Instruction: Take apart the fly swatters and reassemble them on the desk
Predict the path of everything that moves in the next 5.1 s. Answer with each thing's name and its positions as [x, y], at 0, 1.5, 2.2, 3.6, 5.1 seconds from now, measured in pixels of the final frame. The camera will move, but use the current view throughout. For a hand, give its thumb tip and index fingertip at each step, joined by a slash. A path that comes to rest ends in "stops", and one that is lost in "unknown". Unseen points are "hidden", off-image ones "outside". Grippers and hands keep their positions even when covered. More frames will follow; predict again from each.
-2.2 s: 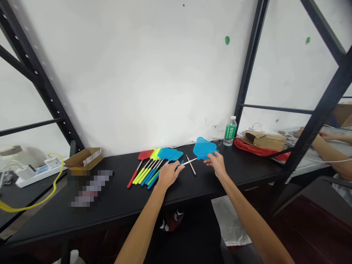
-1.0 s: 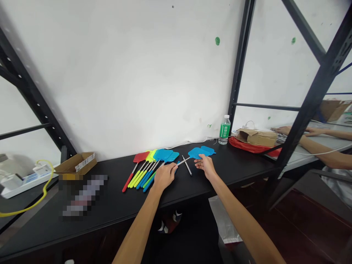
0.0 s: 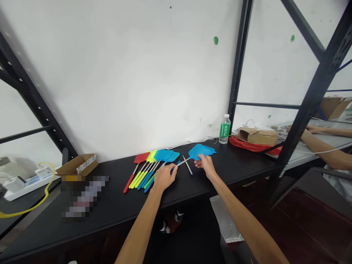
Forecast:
blue fly swatter: [191, 157] [193, 156] [194, 157] [190, 160] [180, 159]
left hand: [177, 167]/[176, 168] [177, 167]/[177, 166] [177, 168]/[178, 166] [177, 169]/[178, 166] [169, 166]/[171, 162]
right hand: [198, 155]/[197, 160] [205, 148]/[205, 144] [208, 147]/[204, 145] [199, 153]/[205, 157] [193, 160]/[195, 150]

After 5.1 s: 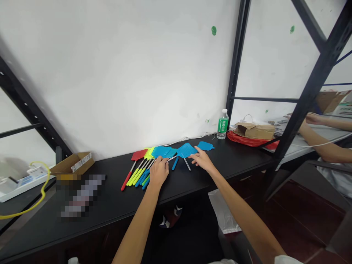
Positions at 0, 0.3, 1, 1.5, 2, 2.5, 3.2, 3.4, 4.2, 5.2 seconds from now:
metal swatter rod: [187, 164] [187, 164] [187, 160] [197, 150] [202, 147] [199, 145] [199, 145] [199, 145] [195, 146] [192, 149]
blue swatter handle grip: [175, 164] [175, 164] [175, 164] [176, 163] [181, 164] stops
left hand: [167, 162]/[169, 159] [166, 164]/[167, 162] [176, 166]/[172, 167] [175, 165]/[173, 163] [178, 168]/[178, 168] [178, 168]/[179, 166] [179, 168]/[179, 167] [179, 168]/[179, 167] [179, 168]/[179, 167] [178, 168]/[179, 164]
right hand: [191, 155]/[192, 146] [190, 159]/[189, 150] [189, 164]/[192, 167] [195, 152]/[194, 156] [196, 149]/[195, 151] [191, 150]/[191, 151] [190, 150]/[191, 152] [190, 150]/[191, 151] [187, 154]/[188, 153] [191, 149]/[189, 150]

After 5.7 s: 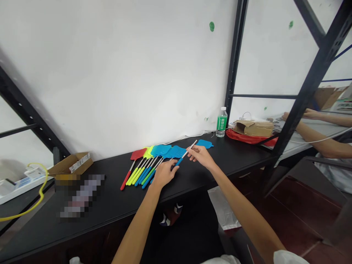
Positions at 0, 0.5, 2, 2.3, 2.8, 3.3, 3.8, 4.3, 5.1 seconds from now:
blue swatter head: [205, 144] [205, 144] [205, 144] [205, 144] [200, 147] [197, 153] [197, 157] [208, 141] [208, 133]
metal swatter rod: [190, 148] [190, 149] [189, 149] [185, 146] [186, 147] [187, 147] [186, 147] [186, 148] [182, 146]
right hand: [188, 149]/[186, 151] [187, 151]/[186, 154] [186, 152]/[186, 152] [196, 154]/[198, 147] [204, 153]/[205, 148] [201, 157]/[202, 154] [198, 159]/[199, 154] [211, 140]/[215, 132] [206, 137]/[209, 135]

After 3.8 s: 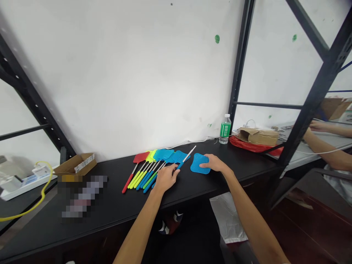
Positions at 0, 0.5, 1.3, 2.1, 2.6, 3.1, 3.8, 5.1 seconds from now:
blue swatter head: [200, 164] [212, 147] [212, 140] [209, 139] [209, 139] [209, 138] [208, 138] [207, 142]
right hand: [201, 165]/[202, 160] [215, 146]/[219, 138] [211, 143]/[213, 142] [213, 141]/[213, 141] [213, 141]/[214, 142] [214, 141]/[215, 142] [213, 141]/[212, 142] [211, 141]/[211, 143]

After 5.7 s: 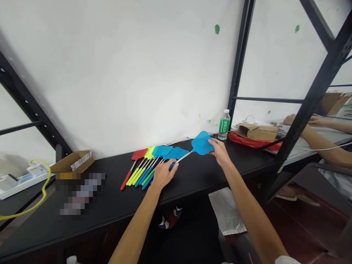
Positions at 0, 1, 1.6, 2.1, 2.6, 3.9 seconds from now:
blue fly swatter: [172, 155] [172, 155] [172, 155] [169, 159] [172, 158] [149, 166]
blue swatter head: [202, 144] [196, 152] [186, 152] [177, 150] [179, 146] [182, 147]
metal swatter rod: [185, 156] [181, 161] [175, 163] [171, 163] [178, 160] [181, 158]
blue swatter handle grip: [173, 165] [171, 167] [164, 174] [167, 179] [178, 174] [182, 170]
bunch of colorful fly swatters: [146, 164] [146, 164] [148, 163] [153, 164] [157, 163] [149, 165]
left hand: [177, 164]/[177, 162] [174, 166]/[175, 165] [155, 167]/[152, 162] [161, 175]/[154, 168] [172, 171]/[165, 161] [180, 169]/[179, 160]
right hand: [208, 140]/[207, 139] [199, 151]/[201, 146] [185, 161]/[186, 155] [162, 168]/[163, 160] [171, 163]/[168, 157] [181, 157]/[183, 155]

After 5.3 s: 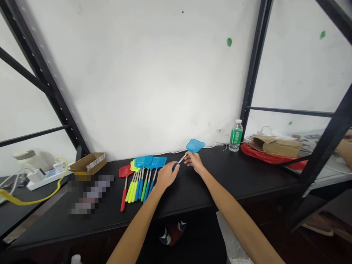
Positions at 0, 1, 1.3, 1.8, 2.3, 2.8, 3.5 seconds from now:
right hand: [188, 152]/[185, 154] [184, 153]/[184, 157] [185, 152]/[185, 156] [184, 155]/[184, 155] [186, 154]/[186, 155] [192, 151]/[193, 152] [182, 154]/[181, 159]

